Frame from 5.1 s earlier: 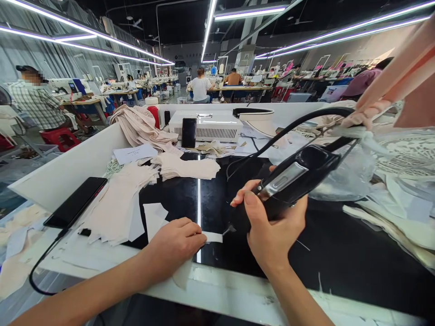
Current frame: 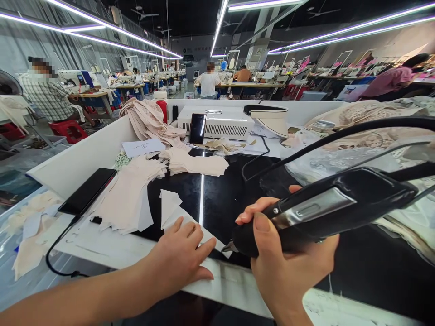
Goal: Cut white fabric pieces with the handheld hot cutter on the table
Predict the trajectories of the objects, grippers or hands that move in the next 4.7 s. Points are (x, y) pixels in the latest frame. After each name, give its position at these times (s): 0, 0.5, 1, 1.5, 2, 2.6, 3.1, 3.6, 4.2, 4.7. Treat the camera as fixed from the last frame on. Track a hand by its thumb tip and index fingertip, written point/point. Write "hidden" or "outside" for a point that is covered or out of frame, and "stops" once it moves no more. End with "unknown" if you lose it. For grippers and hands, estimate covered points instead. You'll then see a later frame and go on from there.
black handheld hot cutter: (321, 208) (291, 181) (280, 179) (279, 181) (284, 182) (270, 180) (257, 176) (252, 178) stops
right hand: (249, 205)/(293, 191) (245, 184)/(274, 168) (238, 184)/(263, 168) (235, 185)/(263, 168) (239, 187)/(267, 169) (232, 185)/(256, 167) (224, 180)/(241, 179) (219, 182)/(236, 180) (219, 181)/(235, 180) (219, 178)/(233, 177)

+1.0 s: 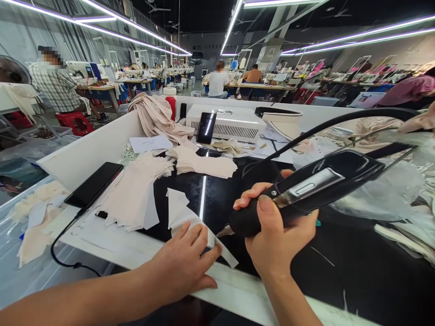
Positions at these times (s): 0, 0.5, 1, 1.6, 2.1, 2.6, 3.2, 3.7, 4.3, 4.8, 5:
black handheld hot cutter: (306, 187) (303, 190) (311, 191) (293, 189) (277, 183) (271, 184) (270, 184) (269, 181) (277, 175) (345, 196) (396, 219)
white fabric piece: (192, 225) (191, 224) (190, 223) (191, 223) (190, 223) (188, 222) (188, 223) (188, 223) (191, 223) (206, 232) (210, 232)
left hand: (215, 287)/(219, 245) (212, 286)/(217, 246) (211, 285)/(217, 245) (212, 284)/(217, 246) (209, 284)/(217, 246) (208, 283)/(217, 246) (210, 281)/(216, 246) (212, 282)/(217, 246) (209, 262)/(219, 241) (200, 229)/(200, 226) (201, 233)/(200, 228)
right hand: (256, 190)/(284, 175) (253, 190)/(284, 175) (257, 193)/(288, 176) (249, 190)/(276, 173) (239, 184)/(258, 184) (234, 186)/(252, 185) (234, 185)/(251, 185) (234, 182)/(249, 182) (234, 178)/(256, 177) (274, 199)/(309, 194) (309, 215)/(340, 197)

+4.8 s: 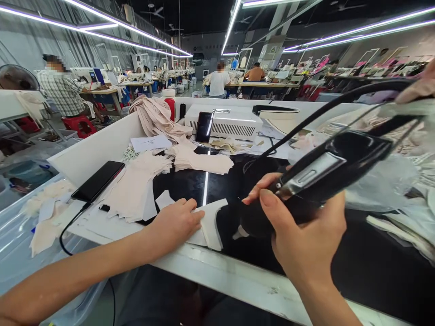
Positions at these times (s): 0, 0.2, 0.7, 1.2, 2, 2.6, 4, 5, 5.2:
black handheld hot cutter: (314, 179) (353, 196) (330, 201) (338, 203) (330, 204) (319, 192) (316, 197) (321, 200) (320, 199)
white fabric piece: (203, 225) (206, 225) (204, 221) (202, 220) (200, 219) (200, 217) (202, 229) (206, 244) (205, 245)
left hand: (197, 222)/(197, 219) (198, 225)/(197, 221) (213, 238)/(211, 246) (218, 245)/(224, 244) (219, 248)/(227, 242) (220, 247)/(226, 243) (226, 268)/(224, 247) (208, 248)/(218, 239) (207, 250)/(218, 240)
right hand: (256, 186)/(287, 181) (283, 198)/(313, 182) (272, 203)/(301, 185) (272, 204)/(303, 184) (272, 204)/(302, 183) (264, 191)/(297, 173) (261, 197)/(293, 179) (253, 201)/(284, 193) (253, 199)/(284, 194)

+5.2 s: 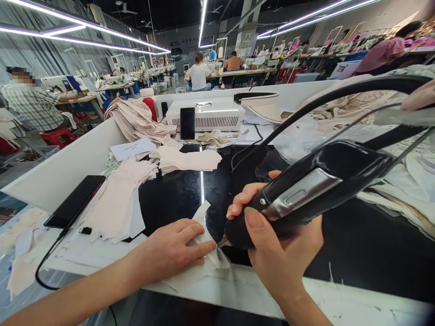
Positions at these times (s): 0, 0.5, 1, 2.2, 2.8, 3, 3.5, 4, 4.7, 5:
black handheld hot cutter: (304, 193) (301, 179) (295, 173) (283, 189) (284, 189) (284, 190) (284, 181) (278, 173) (264, 167) (276, 158)
white fabric piece: (200, 252) (200, 254) (201, 254) (186, 261) (187, 263) (187, 263) (191, 264) (192, 263) (189, 263) (188, 263)
left hand: (203, 256)/(213, 244) (207, 256)/(214, 243) (208, 259)/(215, 244) (188, 219)/(205, 224) (184, 223)/(207, 230) (183, 225)/(205, 234) (187, 227)/(209, 235) (187, 229)/(210, 237) (185, 227)/(209, 235) (197, 224)/(210, 219)
right hand: (236, 201)/(268, 190) (239, 187)/(268, 166) (234, 180)/(263, 163) (230, 195)/(255, 182) (229, 197)/(261, 183) (229, 196)/(256, 183) (233, 184)/(256, 174) (226, 177)/(253, 161) (222, 172)/(240, 169) (231, 168)/(258, 154)

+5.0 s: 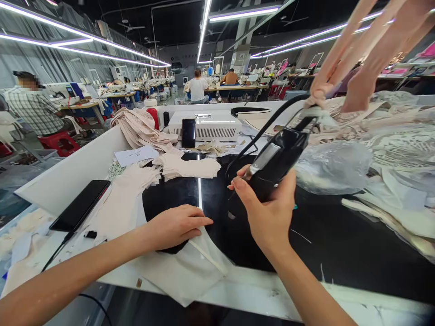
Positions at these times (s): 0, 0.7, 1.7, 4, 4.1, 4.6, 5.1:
black handheld hot cutter: (271, 168) (290, 184) stops
white fabric piece: (190, 267) (193, 247) (194, 257) outside outside outside outside
teal thread snips: (295, 206) (295, 206) (295, 206) hidden (209, 324) outside outside
left hand: (199, 229)/(211, 224) (199, 217)/(199, 216) (214, 243)/(201, 241) outside/(203, 318) outside outside outside
right hand: (232, 175)/(255, 164) (226, 229)/(217, 215) (220, 238)/(217, 217) unknown

